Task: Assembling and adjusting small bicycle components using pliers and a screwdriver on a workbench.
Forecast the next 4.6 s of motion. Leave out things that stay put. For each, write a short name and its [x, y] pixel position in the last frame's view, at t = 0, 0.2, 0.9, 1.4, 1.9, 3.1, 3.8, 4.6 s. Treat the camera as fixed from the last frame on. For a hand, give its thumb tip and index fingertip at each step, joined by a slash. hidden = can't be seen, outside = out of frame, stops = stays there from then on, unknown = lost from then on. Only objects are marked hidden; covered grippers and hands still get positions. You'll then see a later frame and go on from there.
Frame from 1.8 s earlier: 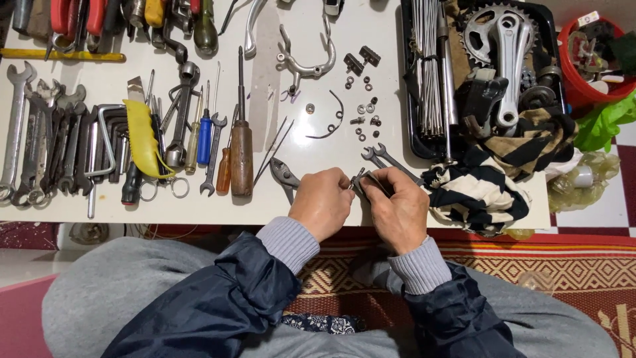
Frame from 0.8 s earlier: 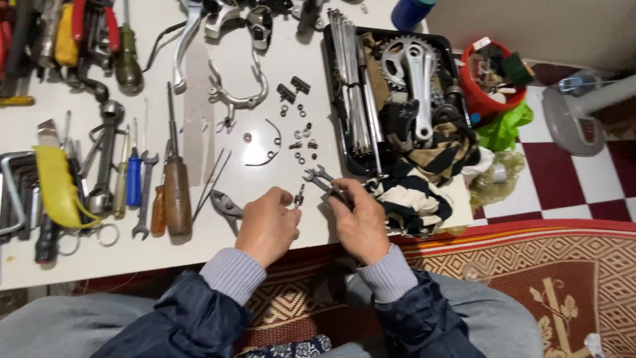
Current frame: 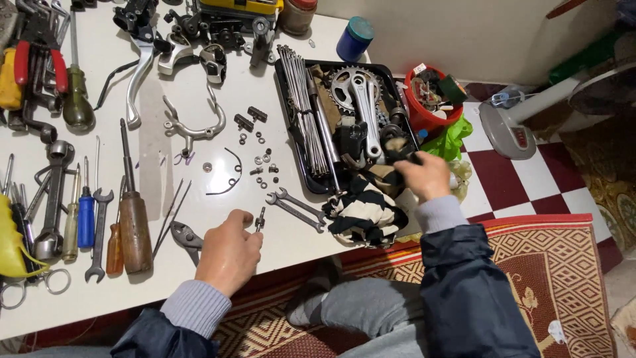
small metal pivot bolt: [260, 220] [256, 218] [249, 215] [248, 217] [245, 216] [263, 189] [262, 191] [227, 170]
folded dark sandpaper: [413, 159] [453, 145] [542, 128] [621, 119] hidden [281, 254] [296, 241] [288, 211]
tan and black striped rag: [390, 165] [407, 164] [464, 140] [508, 131] [520, 125] [340, 192] [337, 194] [332, 194]
left hand: [257, 238]/[248, 223] [253, 234]/[243, 220] [243, 229]/[238, 232] [240, 231]/[236, 236] [235, 231]/[234, 239] [261, 209]/[261, 202] [260, 210]/[258, 202] [229, 191]/[229, 181]
right hand: [392, 166]/[401, 163] [426, 142]/[436, 145] [506, 116]/[519, 124] [581, 95]/[618, 87] [626, 74]/[620, 64] [279, 255]/[273, 239] [285, 238]/[292, 230] [259, 214]/[258, 204]

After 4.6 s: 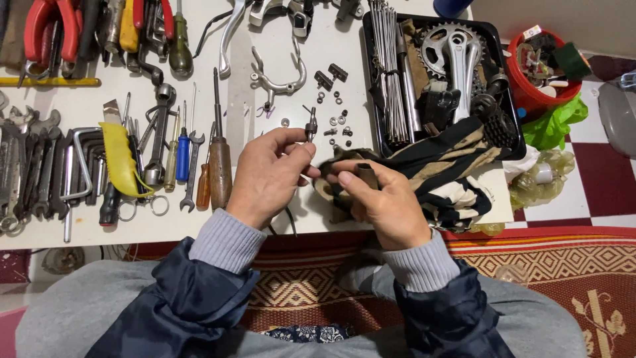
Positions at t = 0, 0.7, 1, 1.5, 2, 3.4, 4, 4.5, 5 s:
small metal pivot bolt: [311, 125] [356, 171] [348, 175] [345, 176] [346, 179] [340, 176] stops
folded dark sandpaper: [366, 176] [482, 199] [590, 200] outside [533, 177] [356, 177] [356, 178] [357, 168] [356, 176]
tan and black striped rag: [417, 164] [399, 172] stops
white and black striped rag: [457, 201] [459, 204] [539, 187] [609, 171] [491, 170] [488, 163] stops
left hand: [311, 146]/[311, 137] [355, 185]/[351, 173] [343, 187]/[340, 187] [342, 189]/[337, 191] [341, 195]/[338, 184] [334, 189]/[329, 185] stops
right hand: [336, 175]/[335, 166] [470, 208]/[484, 188] [573, 198]/[593, 181] outside [505, 183]/[533, 167] [345, 179]/[350, 173] [344, 179]/[348, 176] [349, 168]/[353, 166] [343, 178]/[349, 173]

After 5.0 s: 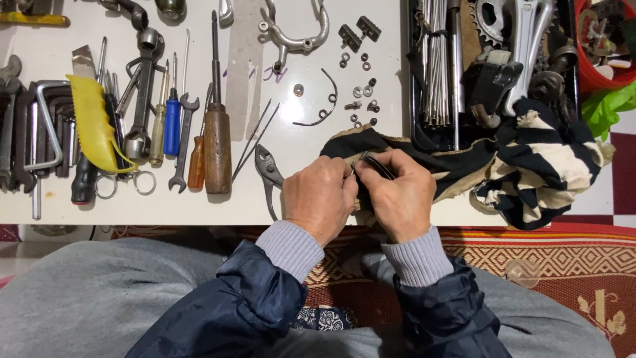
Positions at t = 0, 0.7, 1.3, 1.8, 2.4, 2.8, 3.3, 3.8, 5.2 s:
right hand: [361, 167]/[368, 160] [359, 164]/[364, 160] [364, 166]/[369, 164] [366, 163]/[371, 161] [367, 168]/[371, 165] [365, 169]/[369, 165] [371, 167]/[377, 164] [367, 164]/[373, 164] [373, 161]/[378, 160]

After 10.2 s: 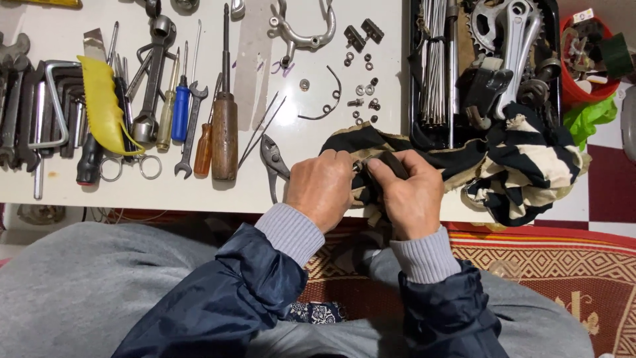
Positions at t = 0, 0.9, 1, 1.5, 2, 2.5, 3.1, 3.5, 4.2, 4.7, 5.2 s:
folded dark sandpaper: [391, 165] [384, 161] [385, 154] [387, 158] [383, 160] [385, 150] [383, 162] [382, 159] [382, 163] [384, 151] [395, 154]
right hand: [375, 163]/[381, 165] [368, 158]/[376, 158] [370, 152]/[378, 154] [372, 157]/[380, 159] [366, 159]/[375, 161] [372, 151]/[378, 152] [365, 161]/[373, 163] [367, 158]/[374, 160] [366, 161]/[370, 161] [372, 149]/[376, 149] [378, 152]/[384, 153]

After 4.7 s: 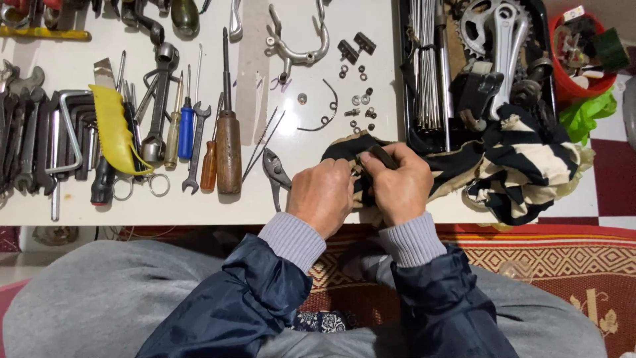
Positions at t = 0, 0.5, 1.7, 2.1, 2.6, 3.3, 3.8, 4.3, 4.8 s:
right hand: [370, 156]/[374, 156] [376, 159]/[383, 159] [363, 161]/[369, 158] [364, 158]/[370, 157] [368, 167]/[375, 166] [364, 161]/[369, 156] [365, 168]/[371, 164] [361, 158]/[367, 157] [362, 157]/[369, 157]

